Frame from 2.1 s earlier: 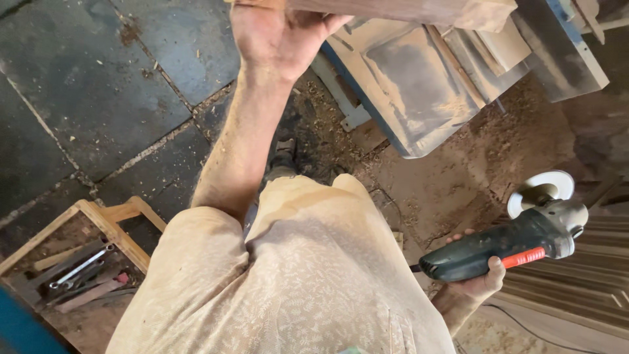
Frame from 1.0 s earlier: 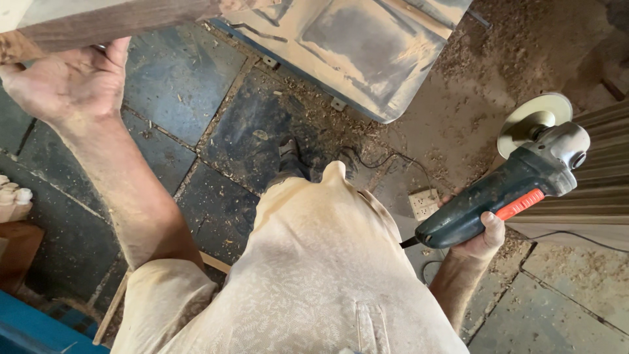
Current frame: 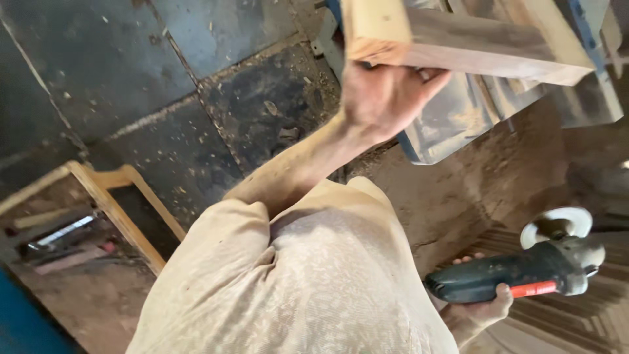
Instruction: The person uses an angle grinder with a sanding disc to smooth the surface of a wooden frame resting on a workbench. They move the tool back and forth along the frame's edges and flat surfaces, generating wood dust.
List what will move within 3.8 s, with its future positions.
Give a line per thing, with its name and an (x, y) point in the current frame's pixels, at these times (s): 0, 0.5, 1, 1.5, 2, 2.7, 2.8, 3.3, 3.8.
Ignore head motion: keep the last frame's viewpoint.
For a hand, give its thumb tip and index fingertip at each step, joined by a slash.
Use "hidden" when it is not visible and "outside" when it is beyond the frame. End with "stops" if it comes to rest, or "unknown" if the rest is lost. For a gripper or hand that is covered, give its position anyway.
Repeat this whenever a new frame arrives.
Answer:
angle grinder with sanding disc: (523, 270) (528, 267) (521, 256) (515, 314) (468, 282) (455, 272) (450, 266) (415, 189) (391, 116)
wooden frame with middle crossbar: (457, 25) outside outside (437, 27) (494, 156) stops
left hand: (354, 29)/(420, 22) outside (372, 50)/(403, 39) (408, 172)/(414, 185) (486, 279)/(485, 272) (460, 293)/(451, 280) (453, 285)/(444, 273) (428, 210)/(412, 187) (410, 131)/(393, 110)
right hand: (502, 287)/(491, 256) (507, 284)/(492, 254) (506, 277)/(484, 247) (495, 332)/(482, 306) (441, 299)/(446, 277) (407, 269)/(429, 271) (401, 263)/(422, 264) (377, 218)/(392, 202) (361, 157)/(376, 140)

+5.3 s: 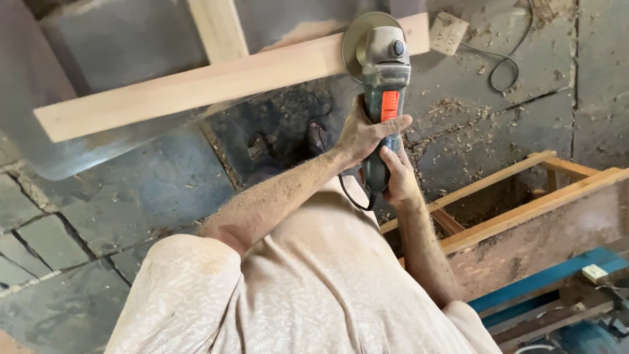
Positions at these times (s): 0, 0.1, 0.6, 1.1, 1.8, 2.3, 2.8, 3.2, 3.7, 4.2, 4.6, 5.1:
angle grinder with sanding disc: (383, 103) (380, 106) (348, 107) (308, 121) (276, 125) (253, 131) (222, 138) (179, 142) (232, 146) (396, 130) (400, 92) (366, 95)
left hand: (405, 119)/(381, 98) (400, 122)/(376, 100) (364, 127)/(341, 103) (320, 140)/(302, 116) (286, 145)/(271, 119) (260, 150)/(249, 125) (225, 155)/(223, 131) (183, 157)/(180, 138) (249, 157)/(234, 138) (419, 152)/(400, 115) (422, 111)/(390, 84) (386, 112)/(360, 90)
right hand: (384, 147)/(382, 127) (379, 149)/(377, 128) (352, 153)/(347, 142) (319, 163)/(313, 154) (294, 167)/(287, 161) (272, 172)/(270, 160) (242, 178)/(245, 156) (207, 181)/(211, 154) (255, 189)/(257, 162) (389, 176)/(390, 151) (396, 140)/(390, 121) (368, 142)/(358, 135)

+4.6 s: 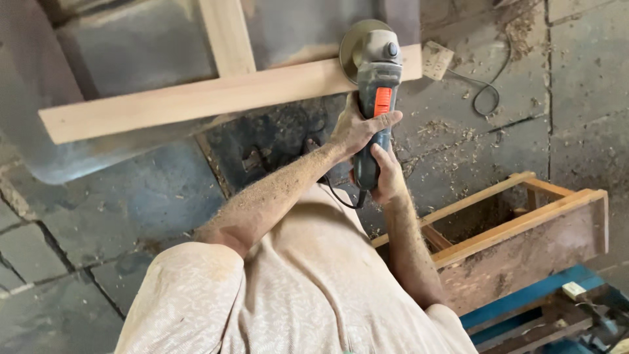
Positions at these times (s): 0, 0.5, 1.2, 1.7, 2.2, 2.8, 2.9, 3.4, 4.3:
angle grinder with sanding disc: (377, 101) (345, 103) (272, 112) (208, 128) (158, 154) (203, 177) (174, 178) (221, 141) (335, 123)
left hand: (397, 117)/(369, 94) (363, 118)/(340, 99) (285, 125)/(272, 105) (210, 139)/(206, 121) (151, 167)/(162, 149) (194, 195)/(188, 171) (167, 193)/(167, 169) (228, 154)/(217, 131) (345, 143)/(333, 112)
right hand: (375, 147)/(370, 130) (347, 148)/(339, 142) (284, 156)/(281, 146) (236, 165)/(234, 166) (191, 186)/(198, 179) (232, 212)/(235, 192) (211, 207)/(215, 185) (244, 182)/(246, 165) (344, 166)/(334, 161)

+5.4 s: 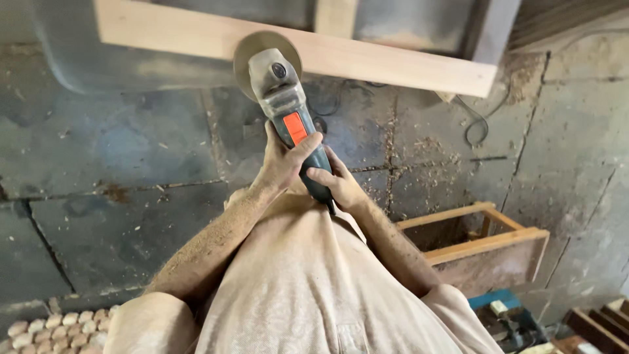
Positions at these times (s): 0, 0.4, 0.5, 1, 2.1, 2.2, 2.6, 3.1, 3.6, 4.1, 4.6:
angle grinder with sanding disc: (293, 126) (373, 131) (390, 131) (417, 115) (353, 115) (384, 114) (423, 104) (393, 86) (245, 69) (247, 108) (432, 112)
left hand: (315, 136)/(292, 117) (396, 145)/(368, 121) (414, 146)/(385, 122) (439, 131)/(405, 108) (376, 130)/(346, 95) (406, 131)/(378, 95) (447, 120)/(421, 93) (414, 100)/(386, 75) (265, 80)/(242, 62) (273, 118)/(252, 95) (452, 130)/(433, 104)
right hand: (311, 171)/(310, 145) (379, 174)/(371, 158) (394, 174)/(384, 160) (411, 159)/(401, 147) (359, 158)/(352, 142) (381, 158)/(372, 145) (411, 144)/(403, 134) (387, 129)/(377, 120) (262, 120)/(261, 108) (270, 156)/(272, 135) (417, 152)/(401, 144)

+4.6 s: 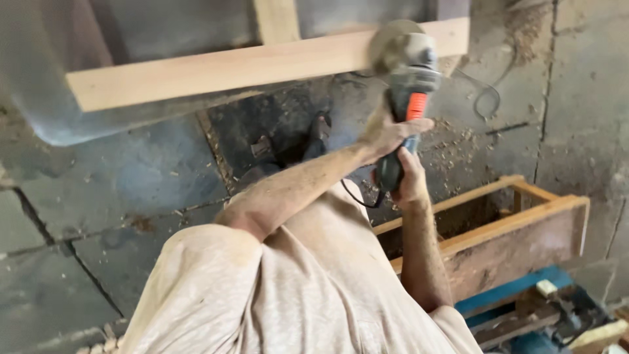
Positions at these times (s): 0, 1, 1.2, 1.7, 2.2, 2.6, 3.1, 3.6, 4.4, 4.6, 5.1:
angle grinder with sanding disc: (408, 106) (278, 128) (244, 135) (191, 151) (358, 117) (304, 142) (291, 37) (303, 52) (320, 153) (313, 125) (315, 103)
left hand: (427, 125)/(409, 97) (288, 140)/(265, 112) (253, 151)/(234, 126) (209, 159)/(192, 139) (376, 138)/(351, 96) (323, 153)/(292, 127) (307, 52)/(301, 38) (325, 63)/(324, 54) (335, 167)/(304, 136) (330, 135)/(300, 99) (335, 116)/(304, 88)
right hand: (399, 150)/(384, 142) (295, 168)/(289, 159) (265, 175)/(265, 160) (222, 189)/(231, 163) (363, 162)/(356, 150) (332, 179)/(330, 154) (315, 91)/(312, 79) (323, 105)/(317, 103) (336, 193)/(335, 166) (331, 165)/(329, 148) (337, 149)/(328, 140)

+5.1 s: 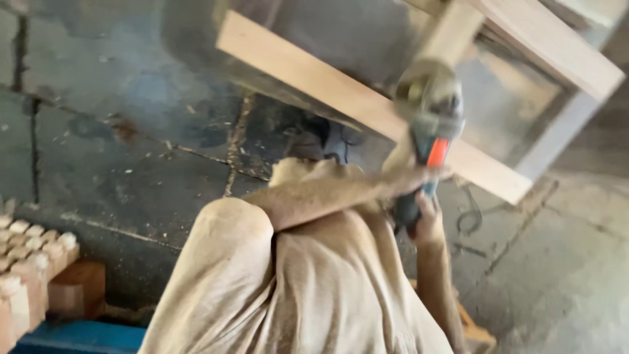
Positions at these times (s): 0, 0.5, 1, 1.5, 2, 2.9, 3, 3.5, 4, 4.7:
angle grinder with sanding disc: (429, 149) (292, 103) (434, 192) (473, 223) (482, 164) (446, 122) (475, 139) (503, 139) (476, 117) (447, 96)
wooden frame with middle crossbar: (442, 54) (442, 54) (442, 54) (420, 66) (400, 103) stops
left hand: (447, 171)/(427, 134) (314, 114)/(294, 92) (445, 217)/(438, 179) (336, 126)/(346, 74) (424, 169)/(418, 131) (463, 146)/(450, 126) (492, 163)/(479, 146) (515, 161)/(497, 140) (490, 137)/(470, 115) (459, 117)/(444, 98)
right hand: (421, 195)/(409, 182) (310, 153)/(315, 131) (404, 232)/(407, 212) (435, 248)/(434, 233) (446, 195)/(446, 180) (426, 164)/(420, 150) (450, 176)/(444, 161) (476, 175)/(468, 161) (452, 155)/(436, 147) (429, 138)/(411, 136)

